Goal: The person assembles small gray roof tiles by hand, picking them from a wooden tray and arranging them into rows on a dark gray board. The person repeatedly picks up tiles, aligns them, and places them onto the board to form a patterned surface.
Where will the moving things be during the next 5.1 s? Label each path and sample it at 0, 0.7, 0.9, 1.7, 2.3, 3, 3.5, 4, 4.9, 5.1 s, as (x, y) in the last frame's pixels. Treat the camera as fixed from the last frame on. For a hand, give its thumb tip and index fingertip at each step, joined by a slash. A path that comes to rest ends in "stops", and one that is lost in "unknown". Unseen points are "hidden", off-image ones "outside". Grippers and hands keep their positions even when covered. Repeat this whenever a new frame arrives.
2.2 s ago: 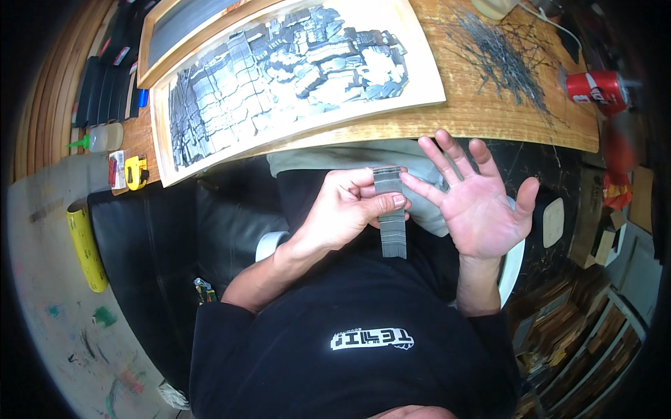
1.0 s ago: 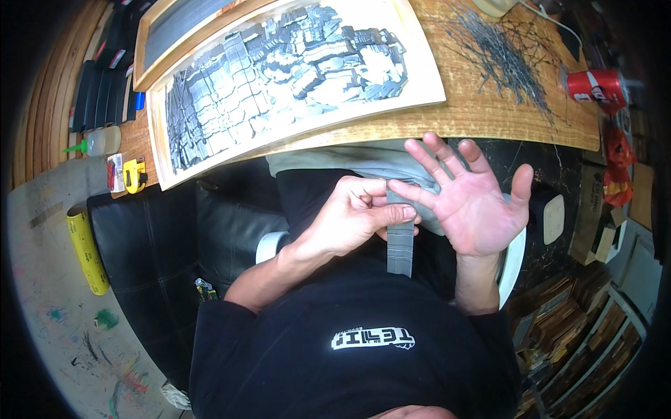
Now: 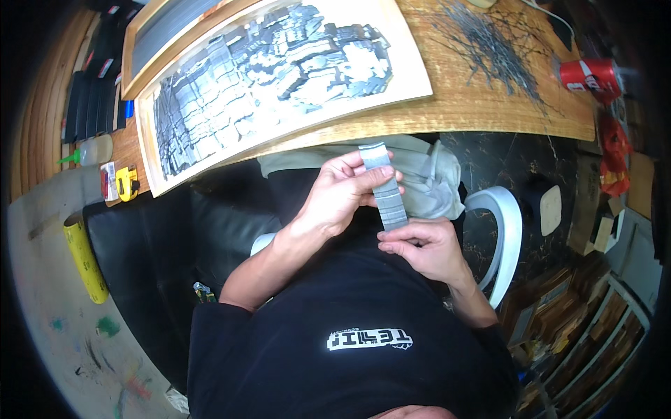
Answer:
bundle of thin gray metal strips: (384, 186) (380, 168) (383, 153) (384, 155) (384, 172) (373, 189) (359, 174) (365, 174) (376, 179) (376, 175)
white cloth rag: (419, 178) (418, 193) (406, 195) (398, 200) (409, 202) (413, 191) (406, 190) (413, 183) stops
left hand: (385, 168)/(392, 158) (377, 137)/(389, 137) (389, 145)/(399, 146) (393, 155)/(401, 161) (373, 137)/(381, 134) (386, 176)/(396, 165) (362, 151)/(369, 146) (359, 145)/(366, 138) (373, 153)/(391, 141) (367, 149)/(385, 134)
right hand: (385, 247)/(382, 236) (430, 181)/(430, 181) (392, 172)/(405, 171) (385, 180)/(389, 173) (410, 180)/(404, 189) (441, 154)/(409, 157) (417, 161)/(431, 152) (391, 201)/(394, 185) (383, 222)/(380, 203) (381, 222)/(378, 204)

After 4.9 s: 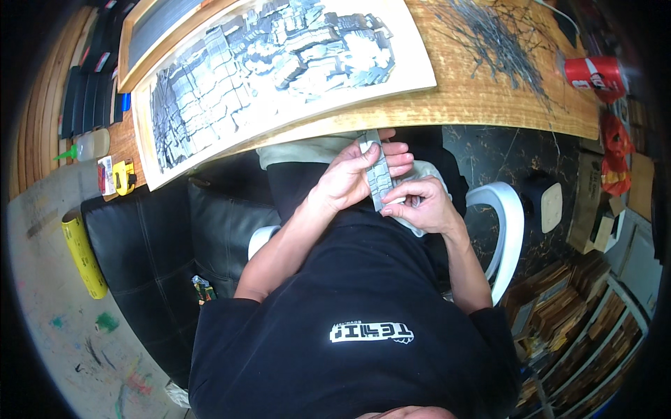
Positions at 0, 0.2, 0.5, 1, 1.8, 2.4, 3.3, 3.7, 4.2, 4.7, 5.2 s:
bundle of thin gray metal strips: (376, 172) (377, 168) (379, 168) (375, 169) (391, 201) (379, 186) (385, 189) (383, 178) (378, 102) (365, 202) (342, 186)
white cloth rag: (419, 174) (419, 174) (419, 174) (419, 174) (398, 170) (421, 163) stops
left hand: (374, 145)/(392, 133) (368, 141)/(386, 127) (373, 146)/(391, 130) (374, 143)/(385, 145) (408, 191)/(412, 199) (388, 181)/(407, 184) (384, 167)/(403, 169) (388, 164)/(393, 158) (387, 120)/(404, 94) (374, 185)/(385, 181) (358, 190)/(358, 188)
right hand: (383, 216)/(380, 197) (381, 216)/(378, 197) (381, 212)/(380, 201) (391, 209)/(390, 189) (393, 160)/(393, 157) (417, 240)/(426, 214) (385, 248)/(385, 235) (377, 242)/(379, 230) (384, 114)/(373, 82) (369, 169)/(361, 160) (344, 185)/(342, 174)

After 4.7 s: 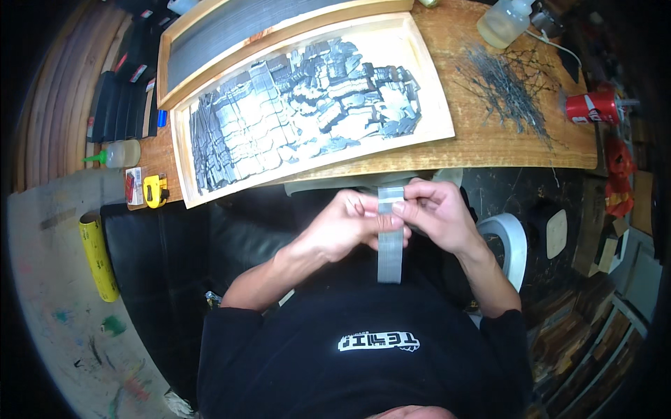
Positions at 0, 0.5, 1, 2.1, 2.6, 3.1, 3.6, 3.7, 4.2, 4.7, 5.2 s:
bundle of thin gray metal strips: (390, 233) (370, 218) (371, 225) (362, 211) (368, 221) (367, 222) (379, 218) (368, 209) (368, 197) (448, 201) (428, 211)
left hand: (398, 218)/(407, 215) (383, 221)/(383, 220) (377, 229)/(382, 219) (378, 209)/(381, 206) (374, 229)/(377, 218) (376, 228)/(382, 217) (382, 222)/(387, 214) (377, 211)/(382, 205) (370, 195)/(379, 188) (375, 190)/(400, 184) (418, 162)/(444, 179)
right hand: (395, 204)/(388, 195) (372, 217)/(371, 208) (398, 215)/(394, 196) (361, 224)/(362, 200) (368, 227)/(362, 215) (365, 230)/(362, 216) (386, 197)/(388, 189) (398, 190)/(406, 179) (391, 234)/(385, 230) (431, 218)/(429, 215) (420, 253)/(418, 247)

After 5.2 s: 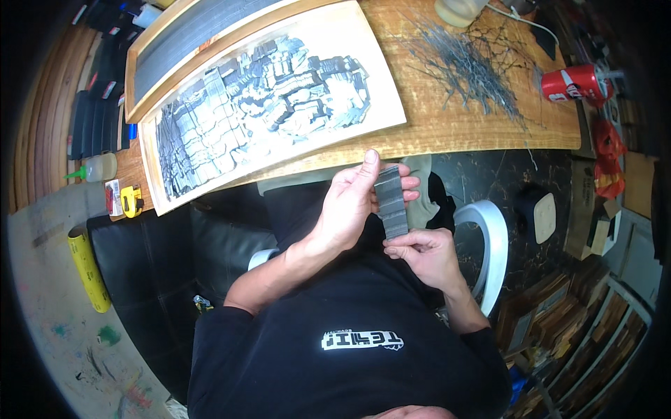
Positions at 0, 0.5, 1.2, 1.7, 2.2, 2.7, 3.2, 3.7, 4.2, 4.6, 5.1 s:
bundle of thin gray metal strips: (391, 203) (394, 209) (383, 209) (375, 210) (365, 220) (321, 188) (314, 129) (299, 72) (297, 46) (291, 29) outside
narrow bundle of gray metal strips: hidden hidden hidden hidden hidden hidden hidden hidden hidden (305, 22) outside
left hand: (373, 153)/(405, 169) (387, 176)/(406, 170) (388, 187)/(402, 178) (387, 200)/(400, 190) (380, 215)/(398, 212) (344, 187)/(331, 119) (325, 124)/(356, 118) (308, 60)/(335, 57) (304, 32)/(330, 33) (296, 14)/(321, 15) outside
right hand: (389, 247)/(386, 240) (389, 255)/(387, 248) (382, 261)/(379, 245) (387, 267)/(388, 253) (352, 190)/(351, 182) (299, 167)/(290, 159) (282, 76)/(281, 70) (291, 21)/(292, 18) outside outside outside

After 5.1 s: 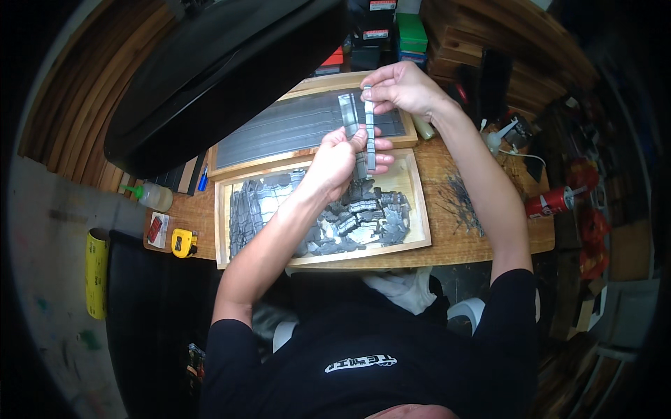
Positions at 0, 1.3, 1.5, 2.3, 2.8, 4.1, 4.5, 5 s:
bundle of thin gray metal strips: (352, 131) (272, 233) (273, 235) (272, 236) (274, 235) (231, 130) (231, 138) (229, 143)
narrow bundle of gray metal strips: (370, 129) (399, 112) (399, 113) (399, 113) (400, 114) hidden hidden hidden
left hand: (361, 128)/(375, 133) (289, 226)/(291, 211) (289, 227)/(291, 212) (289, 228)/(292, 213) (290, 227)/(293, 213) (242, 218)/(212, 209) (243, 220)/(220, 212) (243, 220)/(224, 214)
right hand: (363, 93)/(361, 87) (389, 82)/(390, 81) (389, 84)/(389, 83) (406, 126)/(402, 121) (404, 123)/(401, 116) (228, 97)/(228, 97) (228, 111)/(230, 111) (225, 113)/(233, 112)

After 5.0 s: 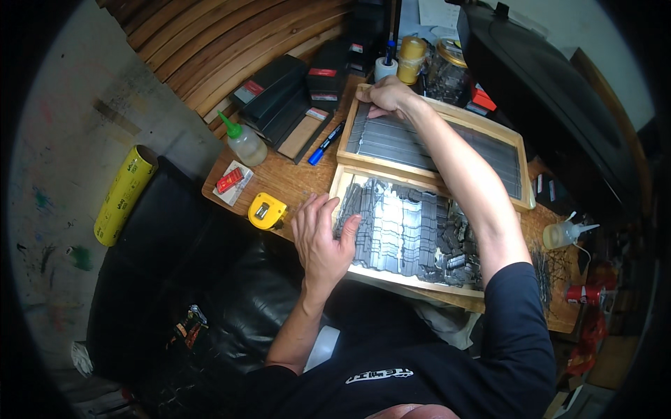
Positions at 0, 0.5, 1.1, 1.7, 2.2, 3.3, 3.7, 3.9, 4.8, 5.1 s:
left hand: (360, 217)/(336, 201) (357, 217)/(336, 201) (357, 216)/(336, 202) (348, 213)/(333, 201) (347, 179)/(343, 157) (400, 248)/(408, 238) (398, 248)/(406, 237) (398, 248)/(406, 238) (399, 249)/(405, 238) (401, 243)/(402, 223)
right hand: (359, 94)/(364, 97) (365, 102)/(365, 107) (355, 85)/(360, 96) (374, 95)/(370, 112) (445, 241)/(444, 240) (416, 257)/(434, 248) (419, 250)/(435, 247) (426, 247)/(440, 244) (427, 245)/(441, 241) (435, 239)/(440, 243)

